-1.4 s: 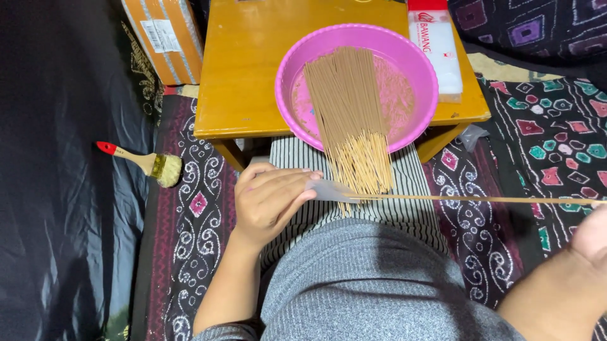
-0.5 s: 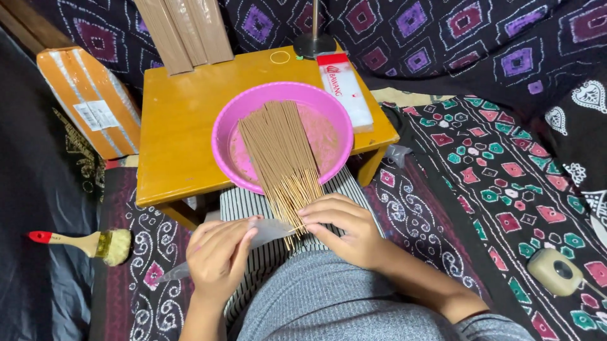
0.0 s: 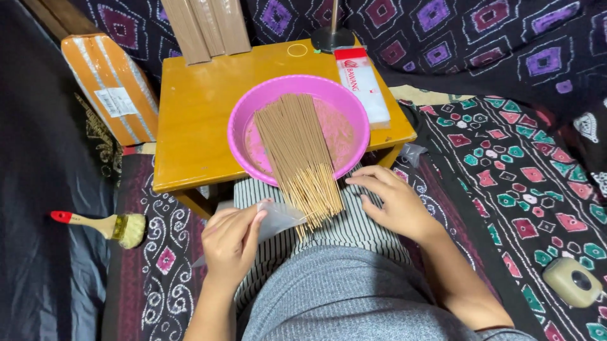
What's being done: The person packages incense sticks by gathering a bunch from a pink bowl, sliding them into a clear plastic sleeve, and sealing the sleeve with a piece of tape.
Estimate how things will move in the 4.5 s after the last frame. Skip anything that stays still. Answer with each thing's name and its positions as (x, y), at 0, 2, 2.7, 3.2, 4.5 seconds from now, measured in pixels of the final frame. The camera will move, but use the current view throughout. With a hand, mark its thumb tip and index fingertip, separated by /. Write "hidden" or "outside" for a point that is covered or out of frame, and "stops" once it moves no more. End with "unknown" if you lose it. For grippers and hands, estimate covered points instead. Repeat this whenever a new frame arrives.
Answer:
clear plastic sleeve: (272, 221) (273, 216) (281, 218) (265, 214) (245, 215)
left hand: (262, 212)/(262, 204) (264, 211)/(268, 199) (274, 214)/(280, 207) (254, 207)/(259, 199) (224, 198)/(238, 196)

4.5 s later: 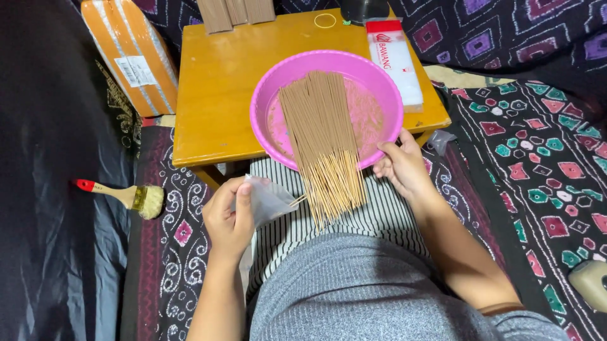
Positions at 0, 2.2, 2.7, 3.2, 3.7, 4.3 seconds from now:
clear plastic sleeve: (266, 201) (286, 189) (297, 192) (289, 193) (286, 198) (283, 215)
left hand: (245, 182)/(259, 182) (277, 191)/(279, 185) (285, 200)/(287, 193) (276, 198)/(276, 193) (274, 197)/(276, 192) (277, 209)/(277, 203)

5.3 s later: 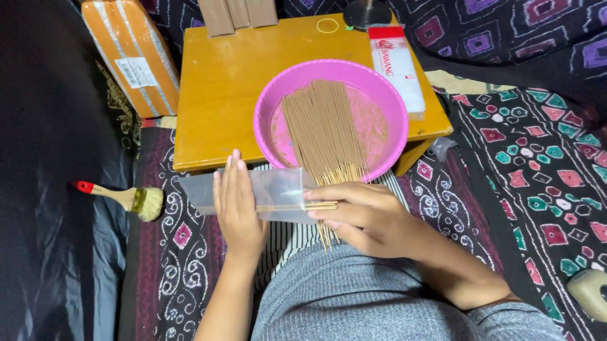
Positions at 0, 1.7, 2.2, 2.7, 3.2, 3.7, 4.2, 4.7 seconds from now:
clear plastic sleeve: (258, 194) (281, 191) (303, 199) (305, 201) (311, 209) (310, 211) (306, 221) (308, 230)
incense stick: hidden hidden (466, 148) (432, 164) (393, 183) (348, 205) (329, 216) hidden
left hand: (247, 188)/(243, 159) (265, 201)/(274, 198) (291, 209)/(283, 194) (288, 212)/(278, 199) (295, 221)/(289, 209) (302, 225)/(297, 208) (302, 224)/(293, 220) (292, 230)/(293, 228)
right hand: (329, 218)/(314, 217) (372, 201)/(368, 199) (520, 154)/(535, 150) unknown

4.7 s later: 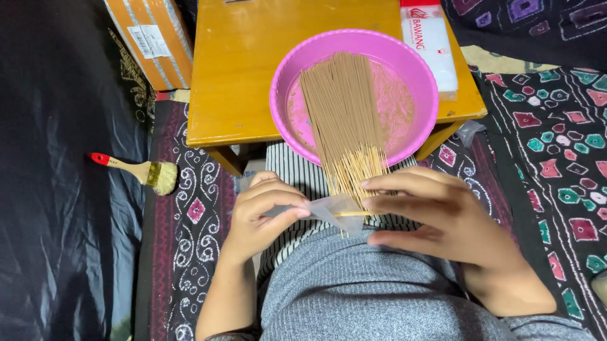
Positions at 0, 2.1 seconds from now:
right hand: (371, 229)/(370, 205) outside

